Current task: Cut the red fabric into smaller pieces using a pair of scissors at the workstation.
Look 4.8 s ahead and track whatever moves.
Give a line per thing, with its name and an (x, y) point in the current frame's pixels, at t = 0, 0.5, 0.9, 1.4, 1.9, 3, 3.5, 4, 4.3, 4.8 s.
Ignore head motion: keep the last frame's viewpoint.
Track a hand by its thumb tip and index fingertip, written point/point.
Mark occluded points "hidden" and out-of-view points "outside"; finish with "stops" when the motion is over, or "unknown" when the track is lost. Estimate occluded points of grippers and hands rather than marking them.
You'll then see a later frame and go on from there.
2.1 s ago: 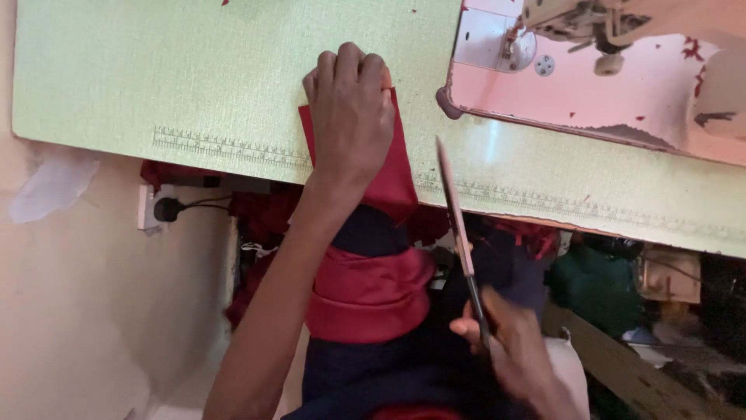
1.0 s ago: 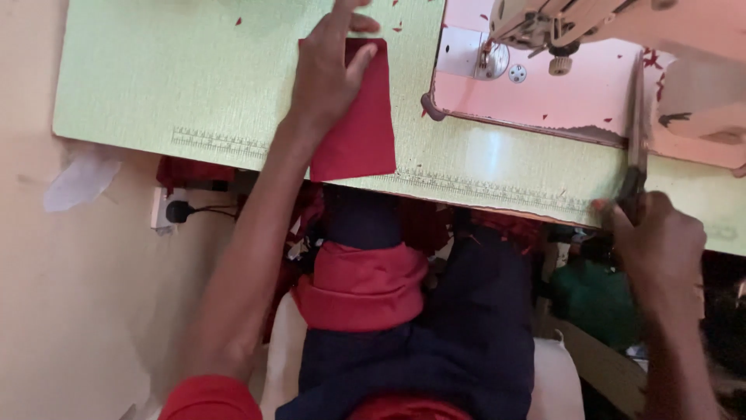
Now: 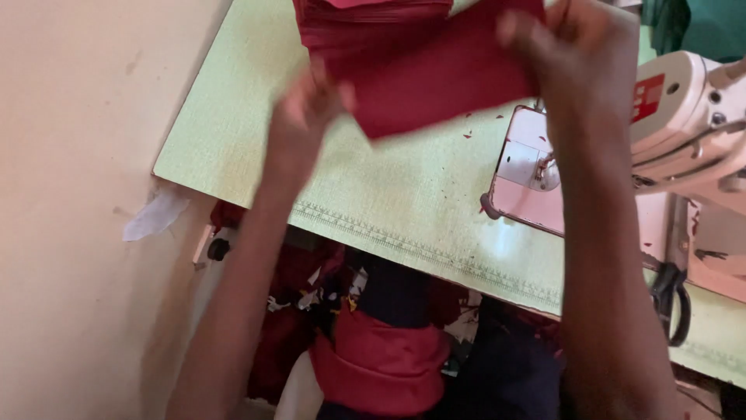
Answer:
red fabric strip: (382, 364) (382, 364) (382, 364) (403, 286) (400, 326) (360, 284) (374, 284) (462, 210) (439, 207) (428, 196)
left hand: (349, 98)/(348, 91) (312, 40)/(310, 47) (369, 280)/(372, 273) (373, 308)/(368, 300) (335, 321)/(337, 307) (351, 356)/(380, 283) (283, 264)/(286, 242) (446, 150)/(461, 149) (458, 129)/(457, 97) (441, 198)/(443, 146)
right hand: (501, 24)/(530, 53) (465, 58)/(466, 82) (449, 320)/(448, 308) (459, 291)/(467, 292) (463, 322)/(461, 305) (407, 301)/(418, 284) (486, 311)/(477, 311) (485, 282)/(485, 279) (457, 336)/(460, 341) (448, 312)/(447, 281)

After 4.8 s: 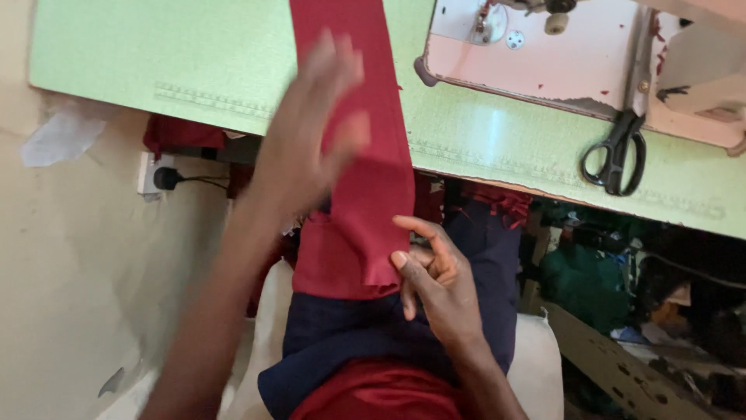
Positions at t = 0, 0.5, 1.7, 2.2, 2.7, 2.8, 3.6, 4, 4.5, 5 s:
black-handled scissors: (636, 100) (636, 100) (636, 100) (636, 100) (636, 100) (636, 100) (636, 100) (636, 100) (636, 100) (649, 116)
red fabric strip: (367, 128) (358, 126) (366, 101) (385, 91) (363, 78) (356, 83) (356, 84) (359, 86) (362, 92) (406, 99)
left hand: (367, 130)/(363, 63) (375, 262)/(392, 245) (371, 18)/outside (400, 59)/(378, 3) (312, 78)/(307, 71) (299, 94)/(297, 83) (288, 92)/(295, 88) (296, 99)/(296, 87) (299, 108)/(293, 109) (356, 134)/(355, 143)
right hand: (396, 257)/(397, 223) (426, 204)/(424, 159) (406, 162)/(422, 147) (397, 180)/(405, 135) (456, 134)/(437, 121) (457, 135)/(433, 128) (455, 138)/(434, 127) (456, 136)/(434, 130) (456, 142)/(438, 132) (607, 172)/(644, 154)

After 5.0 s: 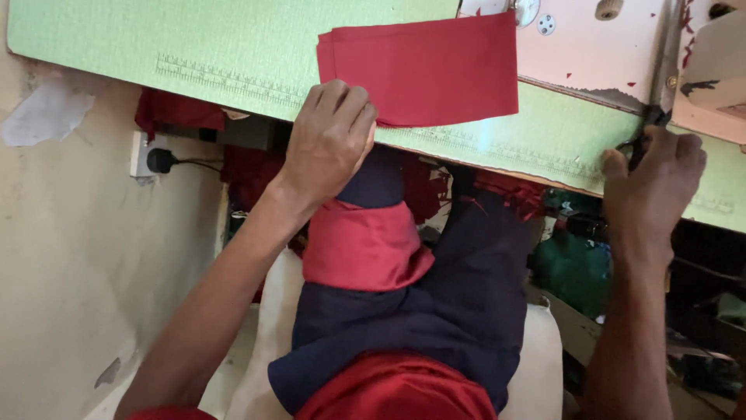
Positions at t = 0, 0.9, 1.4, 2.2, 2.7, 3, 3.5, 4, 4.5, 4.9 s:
black-handled scissors: (662, 99) (420, 232) (414, 212) (400, 188) (375, 164) (445, 206) (482, 224) (449, 207) (444, 186) (444, 184)
red fabric strip: (422, 72) (435, 85) (436, 94) (433, 101) (440, 102) (463, 96) (380, 49) (376, 72) (381, 66) (378, 64)
small red fabric offcut: hidden hidden hidden hidden (364, 108) (389, 182) stops
left hand: (365, 109)/(364, 118) (386, 130)/(384, 130) (379, 128)/(371, 132) (376, 136)/(366, 139) (382, 150)/(368, 156) (412, 118)/(418, 93) (391, 71)/(347, 7) (409, 98)/(390, 33) (409, 87)/(389, 28) (411, 85)/(391, 28)
right hand: (611, 156)/(648, 139) (431, 308)/(423, 316) (419, 280)/(424, 287) (411, 250)/(430, 275) (397, 218)/(408, 256) (450, 268)/(449, 289) (481, 280)/(470, 307) (450, 283)/(448, 295) (449, 264)/(445, 271) (444, 263)/(449, 270)

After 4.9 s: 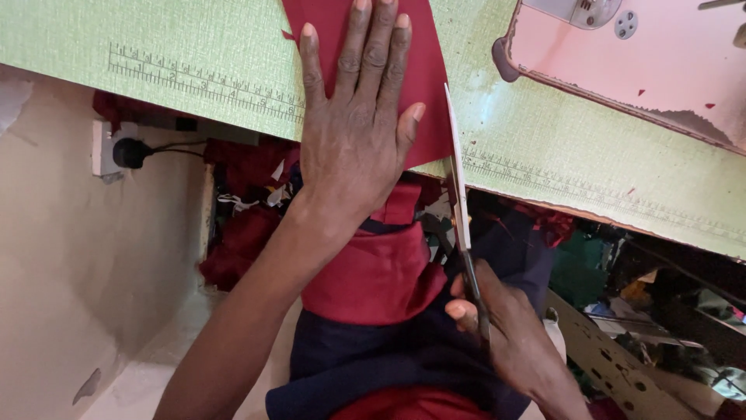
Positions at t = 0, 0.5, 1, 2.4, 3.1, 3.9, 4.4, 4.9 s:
black-handled scissors: (460, 224) (469, 232) (456, 213) (451, 180) (490, 205) (613, 191) (738, 53) (738, 53)
red fabric strip: (390, 72) (393, 74) (388, 93) (400, 118) (399, 109) (387, 77) (345, 44) (388, 93)
left hand: (427, 97)/(408, 21) (422, 98)/(409, 19) (409, 49)/outside (411, 111)/(396, 25) (413, 38)/(416, 25) outside (329, 134)/(328, 114) (298, 118)/(295, 88)
right hand: (452, 304)/(454, 300) (462, 303)/(474, 324) (444, 280)/(462, 296) (425, 249)/(447, 279) (455, 279)/(486, 262) (556, 236)/(549, 243) (488, 187)/(517, 167) outside

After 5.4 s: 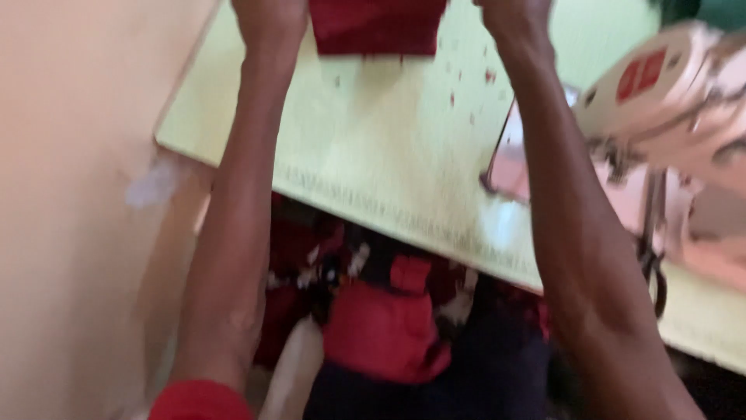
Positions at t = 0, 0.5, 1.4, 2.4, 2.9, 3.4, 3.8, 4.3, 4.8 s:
red fabric strip: (382, 334) (386, 265) (412, 301) (439, 179) (455, 171) (465, 158) (464, 120) stops
left hand: (313, 1)/(302, 12) (369, 249)/(372, 244) (327, 252)/(334, 250) (456, 108)/(442, 62) (461, 149)/(463, 103) (458, 262)/(459, 256) (467, 75)/(449, 80) (458, 73)/(455, 71) (462, 83)/(464, 56)
right hand: (481, 27)/(487, 49) (429, 298)/(431, 283) (487, 322)/(490, 310) (443, 281)/(434, 286) (452, 276)/(462, 243) (477, 244)/(490, 203) (455, 206)/(463, 193) (458, 206)/(472, 179) (459, 198)/(477, 173)

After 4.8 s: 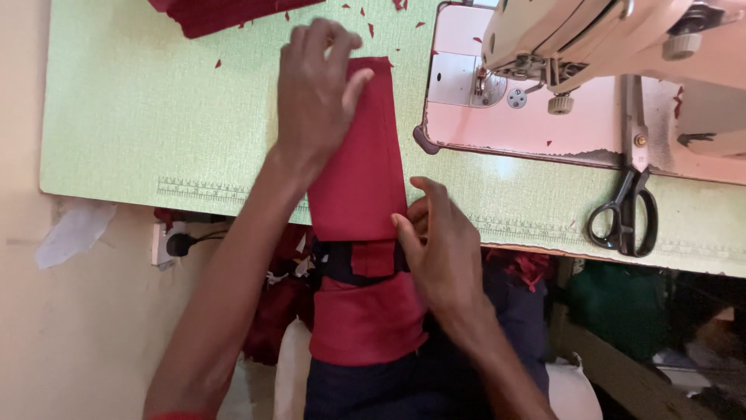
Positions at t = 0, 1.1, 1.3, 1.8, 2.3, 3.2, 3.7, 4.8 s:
black-handled scissors: (638, 152) (638, 152) (638, 152) (638, 152) (638, 152) (629, 143) (495, 301) (406, 266)
red fabric strip: (359, 154) (360, 119) (359, 127) (356, 136) (357, 139) (428, 147) (433, 139) (428, 146)
left hand: (371, 75)/(359, 47) (308, 124)/(289, 96) (307, 141)/(305, 125) (293, 147)/(295, 141) (285, 153)/(293, 142) (380, 178)/(378, 190) (392, 179)/(386, 178) (380, 180)/(372, 189)
right hand: (396, 219)/(409, 185) (454, 174)/(433, 159) (455, 177)/(430, 167) (453, 176)/(426, 169) (454, 177)/(427, 173) (616, 180)/(644, 159) (497, 345)/(490, 360) (434, 320)/(448, 336)

